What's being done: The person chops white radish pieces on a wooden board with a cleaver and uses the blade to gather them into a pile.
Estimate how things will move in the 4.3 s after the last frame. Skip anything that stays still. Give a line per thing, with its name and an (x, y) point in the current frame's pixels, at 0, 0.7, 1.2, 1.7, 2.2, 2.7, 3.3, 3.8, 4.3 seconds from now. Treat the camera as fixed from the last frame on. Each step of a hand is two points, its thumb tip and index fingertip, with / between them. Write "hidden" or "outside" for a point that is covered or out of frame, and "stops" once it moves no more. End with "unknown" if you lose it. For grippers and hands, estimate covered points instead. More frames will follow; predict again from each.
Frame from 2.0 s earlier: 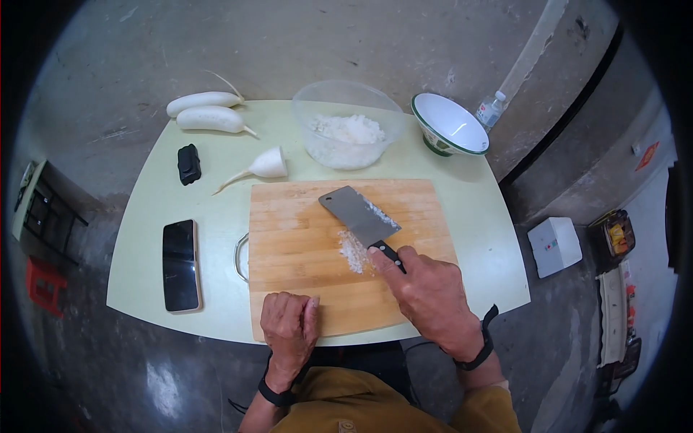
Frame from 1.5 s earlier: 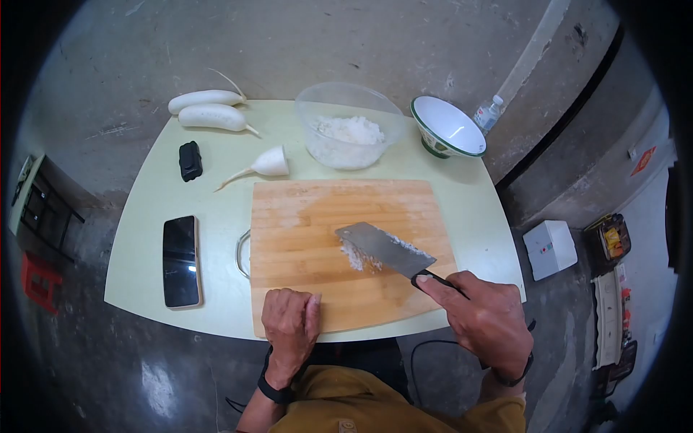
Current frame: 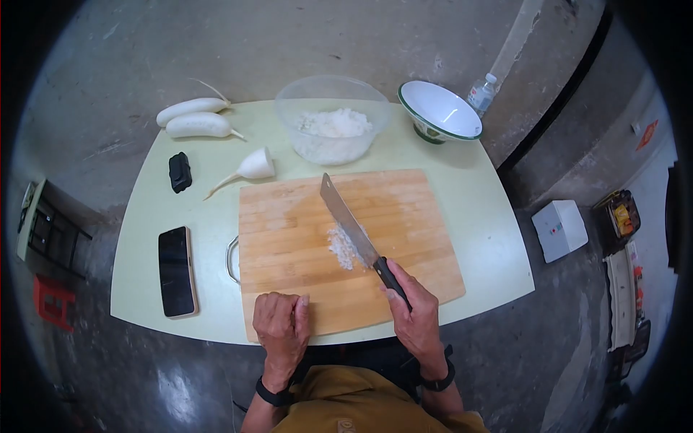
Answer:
cleaver with black handle: (358, 237) (368, 234) (366, 236) (355, 241) (347, 246) (355, 240) (364, 240) stops
right hand: (389, 291)/(393, 260) (396, 289)/(401, 262) (393, 291)/(399, 262) (385, 298)/(388, 268) (378, 301)/(380, 270) (384, 298)/(388, 270) (392, 293)/(396, 266) (394, 291)/(396, 263) unknown

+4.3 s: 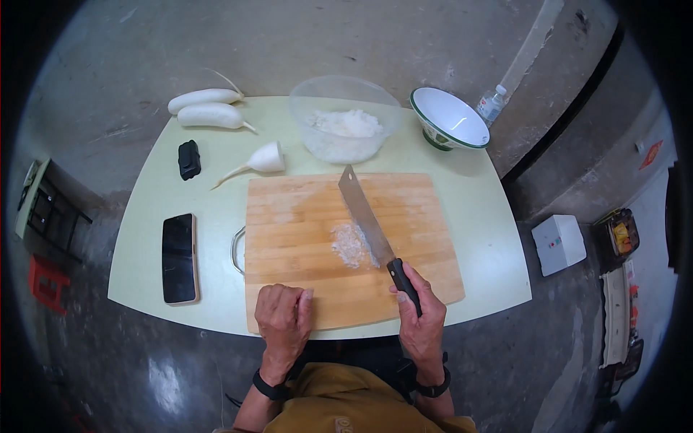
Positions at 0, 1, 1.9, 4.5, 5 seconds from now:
cleaver with black handle: (371, 235) (370, 234) (347, 246) (352, 244) (352, 239)

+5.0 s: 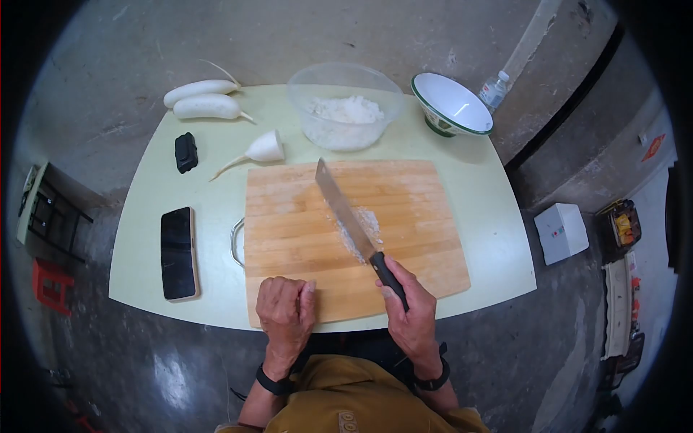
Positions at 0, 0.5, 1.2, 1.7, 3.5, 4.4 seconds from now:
cleaver with black handle: (354, 228) (373, 223) (393, 216) (369, 220) (380, 220) (373, 222)
right hand: (385, 287)/(389, 257) (400, 279)/(407, 252) (415, 274)/(423, 247) (401, 276)/(407, 248) (405, 279)/(411, 251) (398, 281)/(404, 254)

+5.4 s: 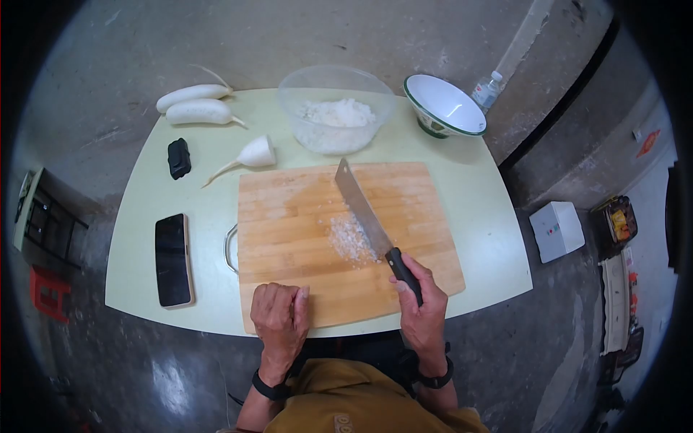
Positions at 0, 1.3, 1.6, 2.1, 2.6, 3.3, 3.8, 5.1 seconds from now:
cleaver with black handle: (371, 225) (369, 229) (362, 229) (359, 232) (369, 226) (366, 230) (368, 229) (354, 240)
right hand: (397, 282)/(404, 255) (394, 287)/(400, 259) (389, 291)/(395, 264) (389, 294)/(393, 268) (396, 288)/(402, 261) (395, 291)/(400, 264) (397, 290)/(403, 265) (385, 298)/(390, 272)

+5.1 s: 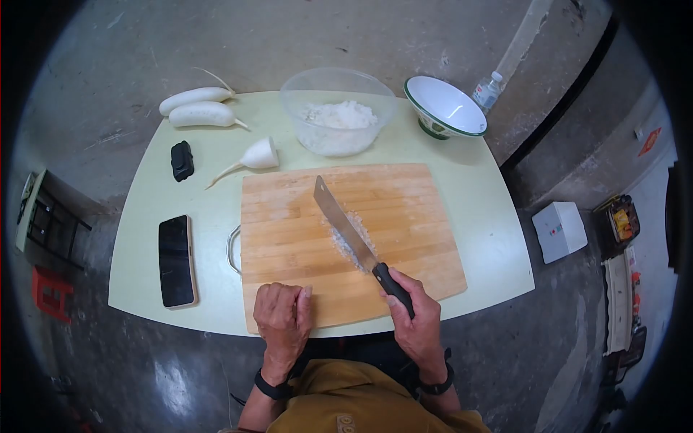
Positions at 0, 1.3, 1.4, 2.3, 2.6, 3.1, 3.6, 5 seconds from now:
cleaver with black handle: (355, 240) (353, 234) (359, 232) (366, 235) (371, 232) (374, 231) (368, 231) (381, 229)
right hand: (386, 298)/(391, 271) (387, 289)/(391, 263) (391, 290)/(395, 264) (394, 293)/(400, 267) (398, 290)/(404, 266) (399, 290)/(406, 265) (394, 290)/(401, 265) (405, 291)/(413, 266)

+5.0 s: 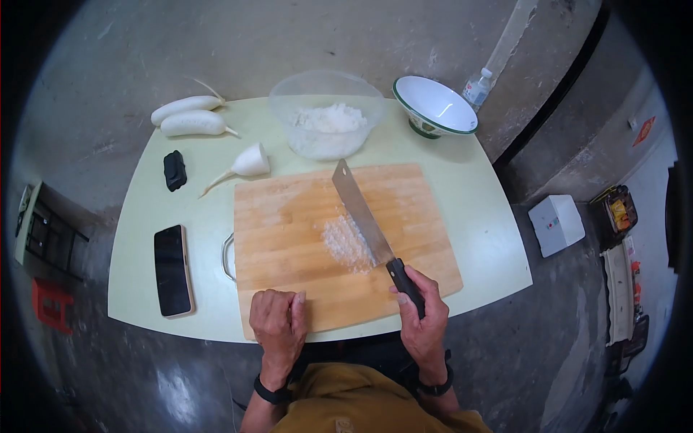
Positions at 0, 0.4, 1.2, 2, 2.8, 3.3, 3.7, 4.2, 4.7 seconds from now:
cleaver with black handle: (372, 232) (401, 229) (372, 207) (362, 223) (361, 229) (287, 241) (325, 239) (372, 240) (358, 233)
right hand: (399, 293)/(406, 268) (416, 287)/(426, 265) (400, 259)/(405, 229) (406, 274)/(401, 242) (403, 283)/(398, 251) (321, 303)/(316, 263) (342, 302)/(347, 265) (393, 310)/(400, 274) (384, 295)/(388, 262)

